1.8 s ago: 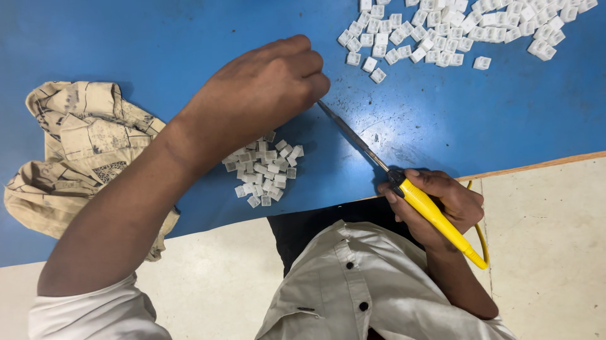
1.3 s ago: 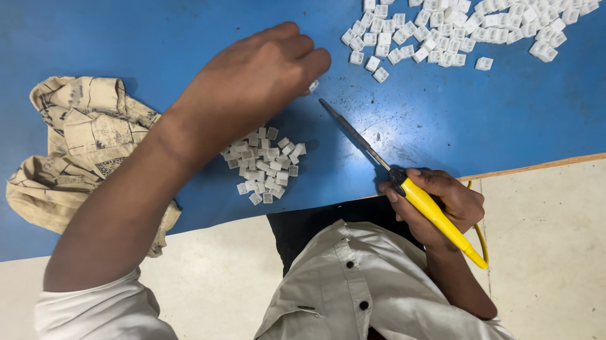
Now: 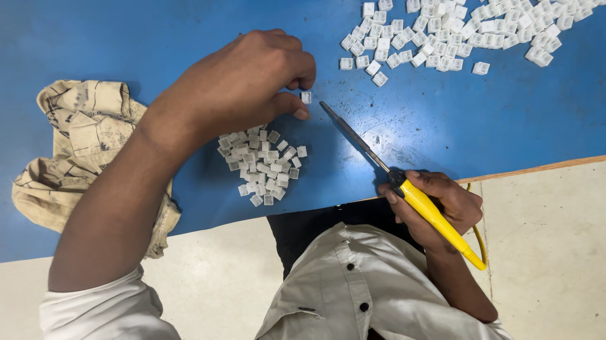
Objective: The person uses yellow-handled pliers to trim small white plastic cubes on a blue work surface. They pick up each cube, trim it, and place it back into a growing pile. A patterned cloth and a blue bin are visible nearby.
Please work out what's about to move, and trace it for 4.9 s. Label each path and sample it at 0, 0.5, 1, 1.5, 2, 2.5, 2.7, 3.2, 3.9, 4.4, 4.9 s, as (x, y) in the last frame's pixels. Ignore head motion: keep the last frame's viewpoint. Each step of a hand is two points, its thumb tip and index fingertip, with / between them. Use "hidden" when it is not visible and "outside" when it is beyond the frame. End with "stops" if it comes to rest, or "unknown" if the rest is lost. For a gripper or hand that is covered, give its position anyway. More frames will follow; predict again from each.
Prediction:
small white plastic cube: (306, 96) (316, 101) (315, 100) (314, 100) (314, 101) (317, 99) (321, 93) (330, 78) (335, 63) stops
left hand: (305, 113)/(299, 89) (302, 103)/(309, 100) (305, 95)/(304, 96) (302, 98)/(324, 92) (301, 99)/(303, 97) (305, 97)/(305, 97) (303, 92)/(305, 94) (300, 113)/(305, 92) (302, 149)/(284, 135) (295, 97)/(295, 96) (305, 103)/(303, 102)

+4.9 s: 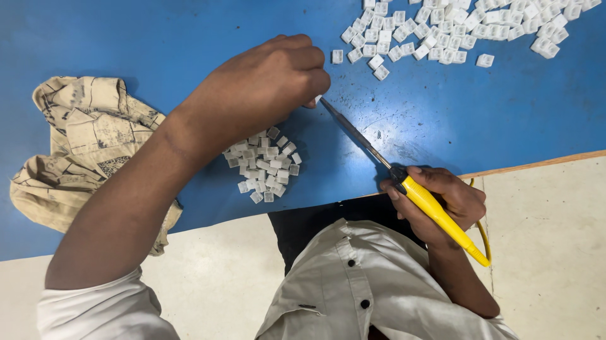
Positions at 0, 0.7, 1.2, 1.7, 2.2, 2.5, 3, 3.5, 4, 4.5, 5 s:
small white plastic cube: (317, 98) (315, 90) (314, 92) (316, 96) (320, 94) (315, 85) (338, 46) stops
small white plastic cube: hidden hidden hidden hidden hidden hidden hidden hidden (306, 91) (318, 99) (320, 95)
left hand: (307, 97)/(305, 96) (303, 91)/(305, 86) (308, 102)/(316, 86) (299, 94)/(303, 93) (308, 91)/(308, 91) (307, 88)/(306, 84) (279, 97)/(272, 73) (308, 95)/(309, 87) (300, 93)/(296, 91) (308, 99)/(306, 98) (307, 88)/(306, 91)

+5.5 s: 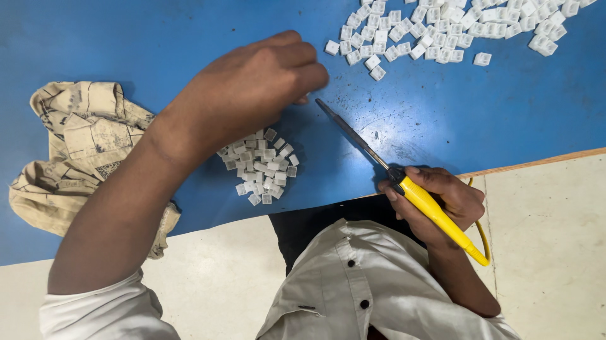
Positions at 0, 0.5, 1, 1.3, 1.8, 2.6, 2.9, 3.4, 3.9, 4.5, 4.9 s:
small white plastic cube: (314, 96) (314, 98) (311, 90) (309, 85) (337, 60) stops
small white plastic cube: hidden hidden hidden hidden hidden (299, 96) (304, 94) (308, 97) (312, 92) (305, 96) (308, 100)
left hand: (299, 95)/(304, 89) (301, 99)/(300, 95) (298, 89)/(301, 89) (291, 93)/(289, 89) (289, 157)/(302, 133) (299, 103)/(283, 93) (288, 92)/(291, 90) (292, 92)/(294, 90) (292, 84)/(293, 86) (295, 100)/(300, 89) (283, 93)/(297, 91)

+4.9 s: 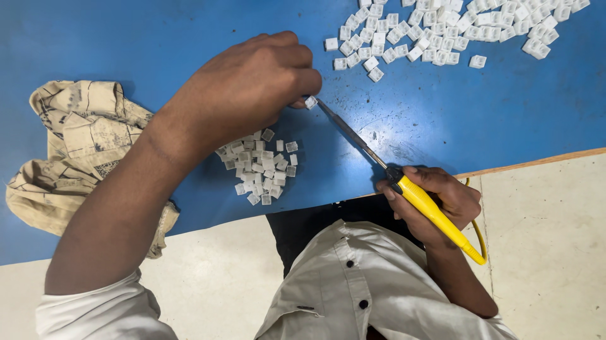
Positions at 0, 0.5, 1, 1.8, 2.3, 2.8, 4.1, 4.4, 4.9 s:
small white plastic cube: (311, 102) (308, 95) (312, 100) (312, 96) (314, 99) (317, 96) (322, 53) stops
left hand: (286, 95)/(300, 93) (304, 101)/(296, 93) (294, 101)/(299, 97) (298, 94)/(302, 91) (296, 94)/(300, 93) (300, 89)/(302, 89) (299, 141)/(297, 132) (291, 125)/(290, 122) (300, 96)/(298, 95)

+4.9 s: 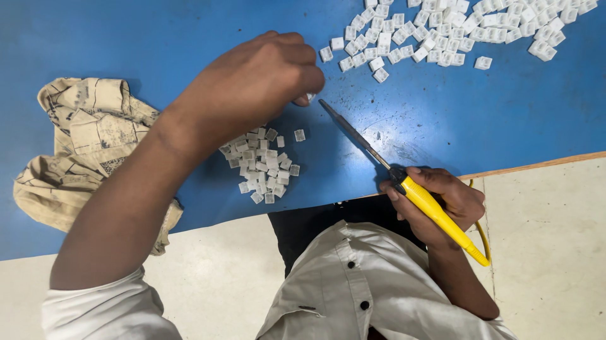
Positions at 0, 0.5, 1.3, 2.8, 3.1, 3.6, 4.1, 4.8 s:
small white plastic cube: (311, 96) (312, 100) (316, 96) (317, 95) (318, 100) (317, 90) (335, 62) (335, 62)
small white plastic cube: (299, 135) (299, 135) (299, 135) (299, 135) (299, 135) (299, 135) (299, 135) (318, 98)
left hand: (303, 95)/(301, 94) (304, 96)/(301, 97) (305, 90)/(306, 92) (297, 91)/(306, 90) (303, 97)/(308, 94) (299, 86)/(306, 83) (298, 143)/(293, 111) (305, 100)/(310, 97)

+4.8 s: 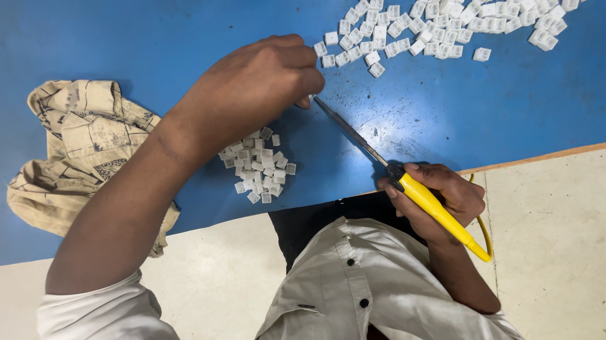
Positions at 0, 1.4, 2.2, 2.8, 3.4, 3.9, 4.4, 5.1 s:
small white plastic cube: (312, 96) (306, 94) (313, 96) (324, 63) stops
left hand: (300, 98)/(305, 94) (294, 95)/(297, 91) (298, 89)/(301, 90) (284, 134)/(279, 109) (312, 106)/(307, 95) (296, 94)/(292, 92) (294, 95)/(297, 91) (294, 85)/(300, 86)

